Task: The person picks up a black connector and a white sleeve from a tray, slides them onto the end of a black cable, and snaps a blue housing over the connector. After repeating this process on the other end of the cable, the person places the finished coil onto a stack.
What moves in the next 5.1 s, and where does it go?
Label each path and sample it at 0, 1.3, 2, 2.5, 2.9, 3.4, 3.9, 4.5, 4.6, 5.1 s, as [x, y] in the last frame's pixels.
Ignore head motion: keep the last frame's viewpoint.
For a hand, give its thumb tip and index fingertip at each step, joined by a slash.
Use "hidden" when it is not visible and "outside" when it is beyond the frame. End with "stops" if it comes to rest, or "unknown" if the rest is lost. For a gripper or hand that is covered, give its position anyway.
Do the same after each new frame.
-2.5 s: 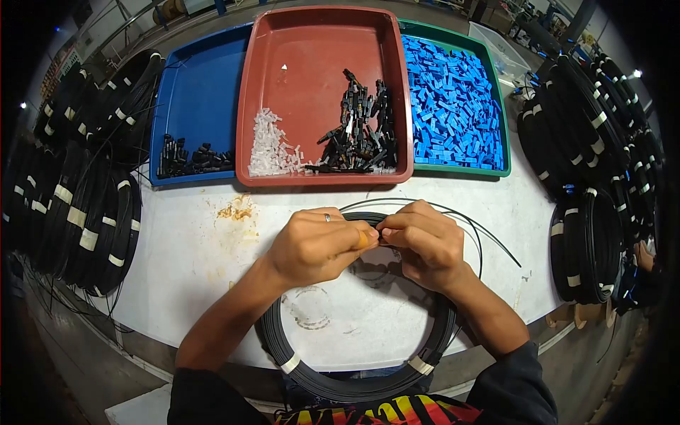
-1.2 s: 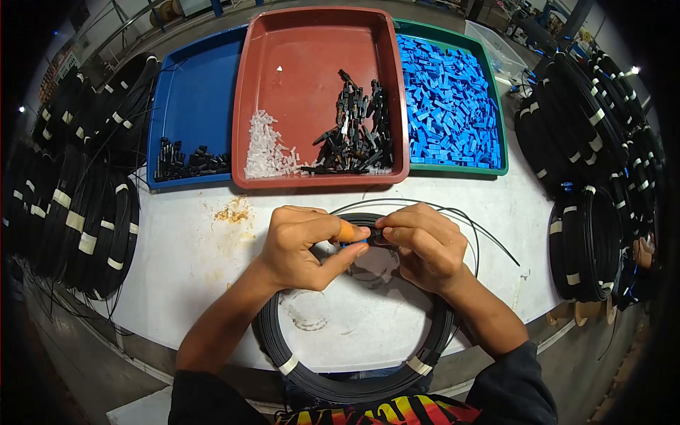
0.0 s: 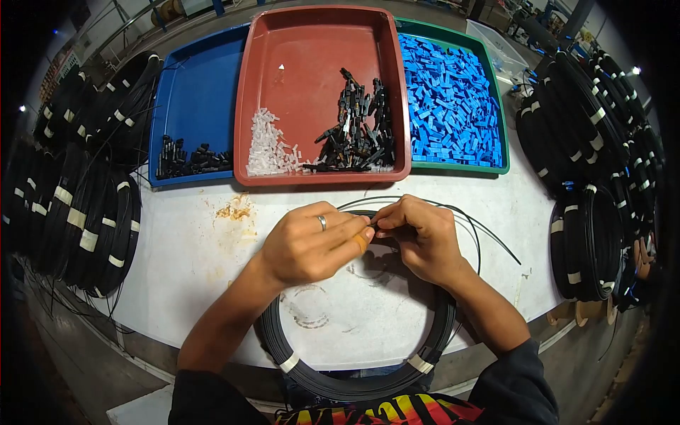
coil of black cable: [356, 306] [362, 313] [353, 313] [384, 359] [381, 365] [376, 340] [381, 328] [369, 341] [367, 344] [347, 331]
blue connector housing: hidden [360, 214] [370, 228] [531, 340] [485, 369] [509, 383] [489, 368] hidden hidden hidden
left hand: [359, 235]/[361, 234] [362, 245]/[366, 183] [323, 404]/[273, 350] [291, 413]/[241, 361] [351, 414]/outside [355, 390]/[378, 415] [368, 393]/[384, 392] outside/[381, 405] outside/[375, 406] [306, 417]/[318, 373]
right hand: [391, 232]/[388, 226] [390, 221]/[392, 208] [385, 237]/[377, 209] [467, 250]/[521, 214] [456, 284]/[515, 267] [500, 372]/[504, 296] [543, 214]/[537, 196] [357, 135]/[365, 148] [341, 147]/[350, 161] [330, 205]/[335, 206]

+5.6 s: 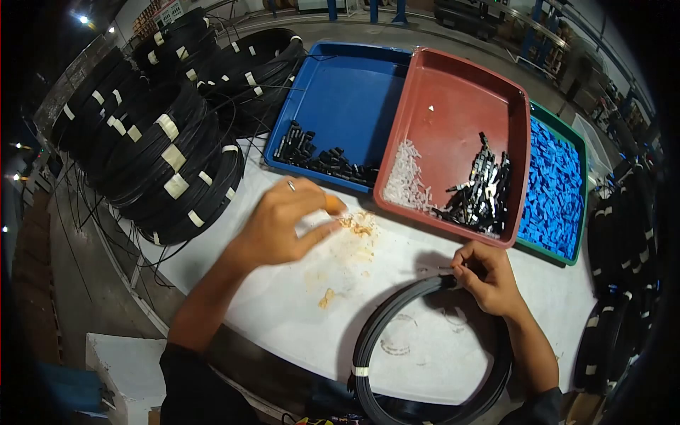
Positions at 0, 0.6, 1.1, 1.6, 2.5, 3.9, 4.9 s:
coil of black cable: [432, 356] [427, 340] [429, 341] [446, 357] [443, 358] [430, 345] [446, 360]
small black connector cap: hidden hidden [305, 116] [456, 218] [490, 272] hidden hidden
small black connector cap: hidden hidden hidden hidden hidden [298, 135] [481, 241]
left hand: [331, 228]/[333, 215] [294, 137]/[293, 132] [301, 111]/[302, 111] [456, 232]/[452, 213] [482, 274]/[488, 263] [298, 136]/[298, 129] [476, 246]/[479, 232]
right hand: [456, 270]/[457, 270] [455, 272]/[458, 271] [465, 265]/[467, 265] [510, 271]/[510, 272] [500, 277]/[501, 277] [496, 274]/[501, 276] [511, 268]/[513, 266]

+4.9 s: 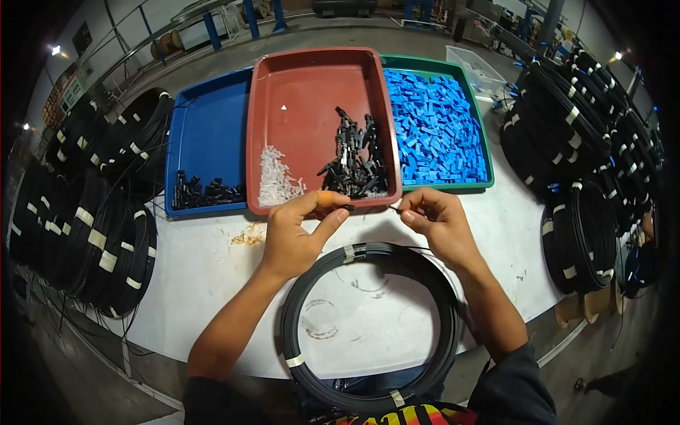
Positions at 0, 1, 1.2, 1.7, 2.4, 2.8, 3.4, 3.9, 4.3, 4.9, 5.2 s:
coil of black cable: [371, 328] [370, 320] [370, 320] [370, 320] [372, 320] [373, 319] [371, 306] [370, 302] [368, 301] [370, 320] [375, 333]
small black connector cap: [346, 207] [361, 231] [367, 236] [368, 238] [363, 242] [364, 244] [364, 242] [364, 242] [364, 242] [368, 242] hidden
long black connector body: hidden hidden hidden hidden hidden hidden [340, 118] [337, 118] [347, 114] [328, 127] [354, 211]
left hand: [342, 214]/[341, 200] [357, 240]/[356, 225] [361, 246]/[362, 229] [357, 244]/[355, 239] [356, 247]/[354, 241] [333, 191]/[328, 183] [343, 115]/[342, 106] [329, 122]/[329, 113] [336, 112]/[340, 100] [333, 135]/[331, 121] [364, 214]/[357, 201]
right hand: [399, 218]/[400, 215] [387, 232]/[387, 229] [383, 235]/[382, 231] [375, 240]/[376, 228] [372, 248]/[369, 236] stops

